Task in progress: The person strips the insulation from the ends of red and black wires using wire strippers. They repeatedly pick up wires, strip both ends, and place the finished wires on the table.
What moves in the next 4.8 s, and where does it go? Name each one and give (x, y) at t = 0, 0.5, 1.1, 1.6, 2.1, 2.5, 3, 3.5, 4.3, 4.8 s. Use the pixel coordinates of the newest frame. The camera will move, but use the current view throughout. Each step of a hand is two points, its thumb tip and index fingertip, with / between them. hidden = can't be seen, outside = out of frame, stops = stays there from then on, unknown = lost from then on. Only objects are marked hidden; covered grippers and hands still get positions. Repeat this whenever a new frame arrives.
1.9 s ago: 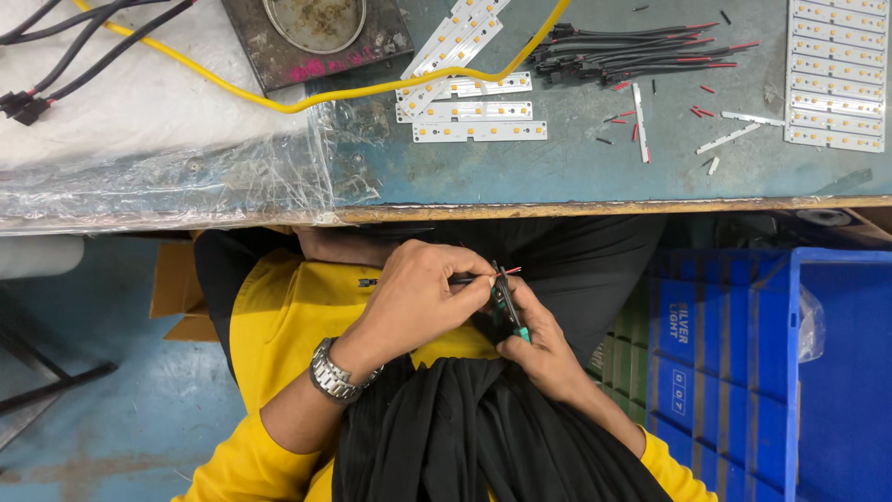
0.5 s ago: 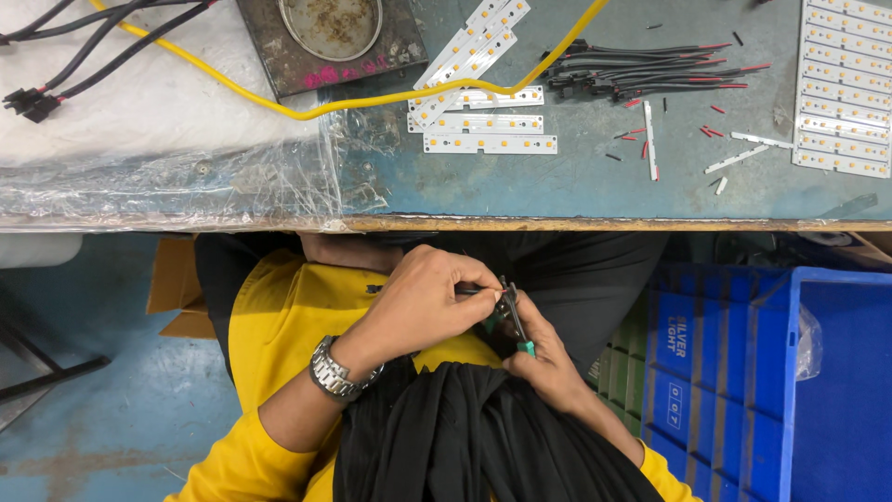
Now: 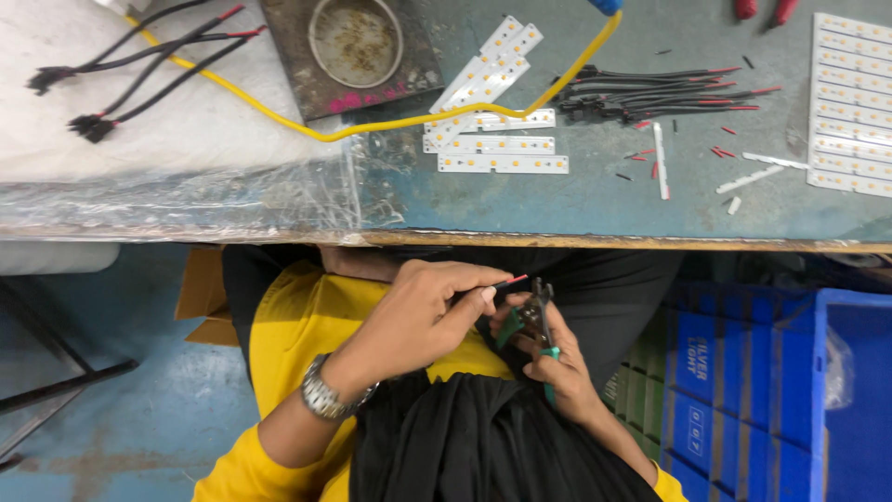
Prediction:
green-handled wire strippers: (537, 323) (529, 311) (526, 311) (524, 307) (533, 308) (552, 337) (537, 329) stops
black connector cable with red and black leads: (467, 290) (349, 201) (149, 49) stops
thin black connector cable: hidden hidden hidden hidden (707, 57) (533, 270) (489, 289) (474, 297) (465, 303) (474, 303)
right hand: (534, 371)/(514, 300) (533, 326)/(512, 278) (536, 323)/(515, 279) (529, 323)/(511, 279) (530, 354)/(522, 281) (546, 386)/(532, 307) (532, 374)/(522, 293) (533, 376)/(522, 291) (528, 382)/(519, 299) (529, 381)/(517, 299)

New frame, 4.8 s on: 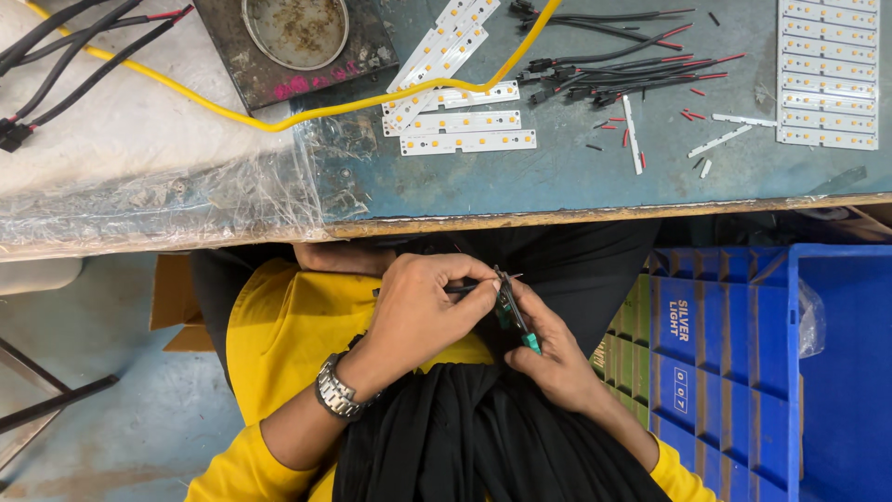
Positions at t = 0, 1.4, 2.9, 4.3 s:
thin black connector cable: (453, 289) (455, 294) (293, 235) (44, 64)
left hand: (493, 283)/(492, 275) (498, 290)/(499, 290) (331, 242)/(335, 245) unknown
right hand: (515, 360)/(498, 280) (519, 362)/(496, 298) (532, 348)/(503, 264) (511, 337)/(504, 276)

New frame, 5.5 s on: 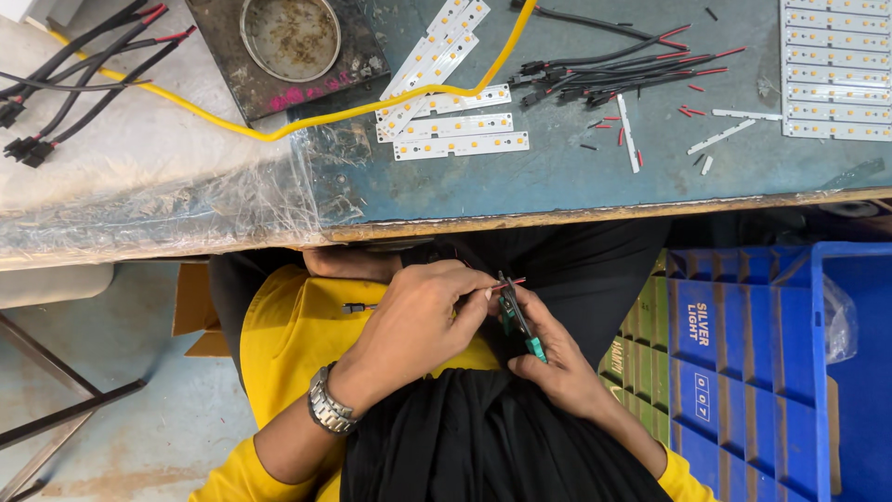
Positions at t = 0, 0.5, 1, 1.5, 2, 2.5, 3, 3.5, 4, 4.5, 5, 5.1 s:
green-handled wire strippers: (516, 315) (518, 315) (518, 316) (520, 321) (521, 319) (528, 287) (532, 281) (533, 285) (511, 318) stops
black connector cable with red and black leads: (443, 297) (446, 290) (453, 291) (454, 292) (458, 291) (466, 277) (469, 273) (469, 274) (448, 289) stops
left hand: (485, 294)/(493, 287) (482, 305)/(497, 287) (495, 288)/(499, 280) (494, 293)/(496, 289) (496, 291)/(499, 286) (501, 278)/(502, 270) (501, 277)/(506, 271) (502, 277)/(505, 273) (487, 293)/(489, 287) stops
right hand: (518, 368)/(501, 286) (520, 367)/(505, 286) (519, 369)/(509, 290) (520, 373)/(508, 291) (522, 370)/(514, 288) (517, 320)/(511, 249) (514, 311)/(515, 244) (520, 315)/(510, 245) (516, 368)/(500, 288) (512, 372)/(490, 292) stops

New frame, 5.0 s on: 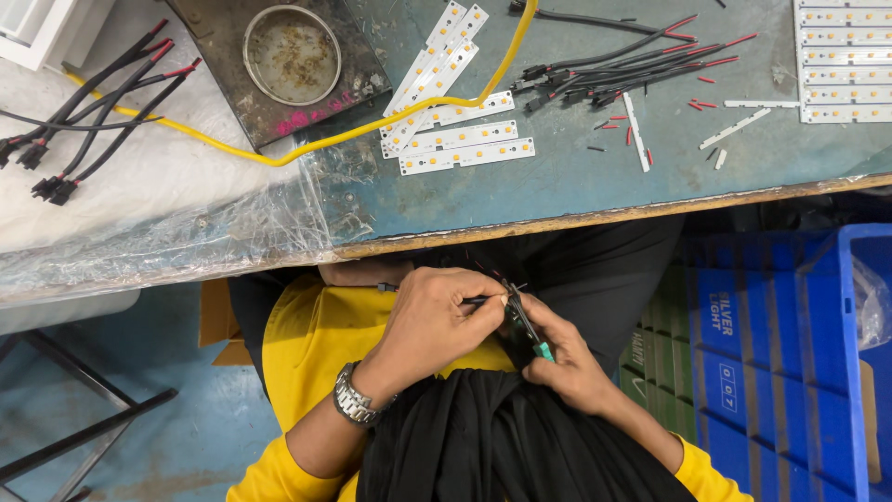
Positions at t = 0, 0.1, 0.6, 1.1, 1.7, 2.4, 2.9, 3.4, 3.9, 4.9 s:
green-handled wire strippers: (525, 323) (526, 324) (541, 303) (531, 287) (507, 289) (513, 284) (524, 295) (543, 291) (533, 300) (525, 309)
black connector cable with red and black leads: (460, 298) (460, 299) (460, 287) (117, 126) (79, 95) stops
pair of black connector cables with red and black leads: hidden hidden hidden hidden (606, 53) (602, 28) outside (469, 254) (455, 276) (461, 292)
left hand: (500, 300)/(502, 297) (499, 301)/(502, 298) (480, 293)/(504, 273) (161, 153)/(173, 148) (609, 132)/(634, 96) (628, 13)/(640, 1) (801, 1)/outside (502, 246)/(508, 240) (487, 269)/(484, 256) (487, 291)/(485, 284)
right hand: (533, 374)/(505, 296) (531, 372)/(502, 295) (547, 359)/(518, 269) (538, 302)/(515, 252) (524, 282)/(496, 252) (524, 284)/(500, 250) (521, 315)/(512, 265) (537, 321)/(524, 262) (521, 331)/(507, 272) (515, 353)/(506, 275)

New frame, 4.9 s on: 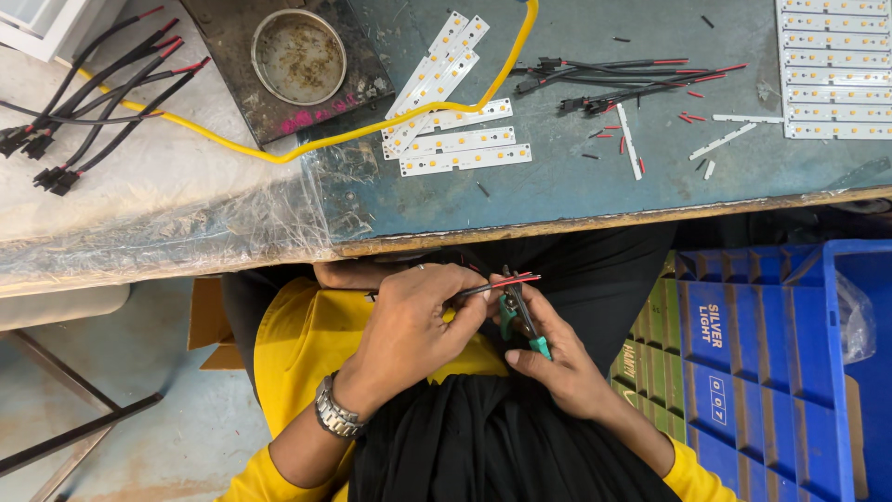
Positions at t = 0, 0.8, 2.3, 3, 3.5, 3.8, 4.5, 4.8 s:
pair of black connector cables with red and black leads: (457, 294) (458, 299) (456, 300) (454, 301) (445, 277) (443, 287) (451, 295) (453, 298)
left hand: (482, 294)/(481, 286) (480, 300)/(484, 290) (481, 307)/(477, 300) (481, 307)/(477, 300) (472, 284)/(472, 265) (482, 280)/(478, 273) (496, 291)/(488, 284) (493, 299)/(493, 285)
right hand: (509, 358)/(501, 281) (513, 360)/(499, 282) (525, 367)/(498, 300) (523, 364)/(495, 299) (531, 364)/(502, 281) (530, 373)/(498, 288) (529, 369)/(510, 282) (531, 367)/(512, 281)

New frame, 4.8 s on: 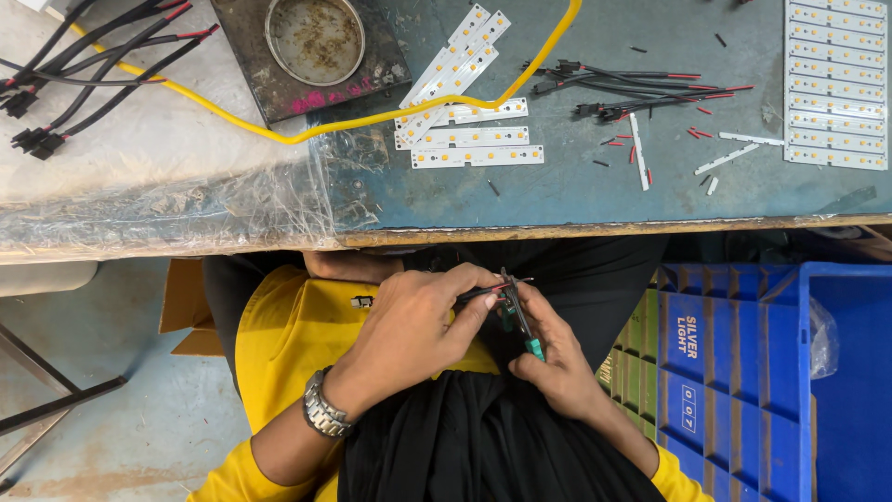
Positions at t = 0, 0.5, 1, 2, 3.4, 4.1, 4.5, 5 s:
green-handled wire strippers: (517, 314) (519, 312) (520, 314) (503, 331) (517, 319) (518, 319) (513, 321) (541, 324)
pair of black connector cables with red and black leads: (452, 296) (451, 295) (452, 298) (455, 299) (462, 295) (459, 295) (445, 274) (448, 281)
left hand: (491, 299)/(492, 285) (489, 299)/(495, 285) (488, 302)/(495, 287) (483, 300)/(494, 281) (498, 299)/(507, 280) (496, 299)/(501, 285) (484, 268)/(483, 269) (472, 275)/(487, 272)
right hand: (520, 369)/(506, 282) (522, 368)/(505, 283) (522, 370)/(508, 283) (505, 367)/(499, 292) (514, 365)/(506, 282) (519, 374)/(502, 289) (518, 374)/(491, 289) (542, 380)/(512, 281)

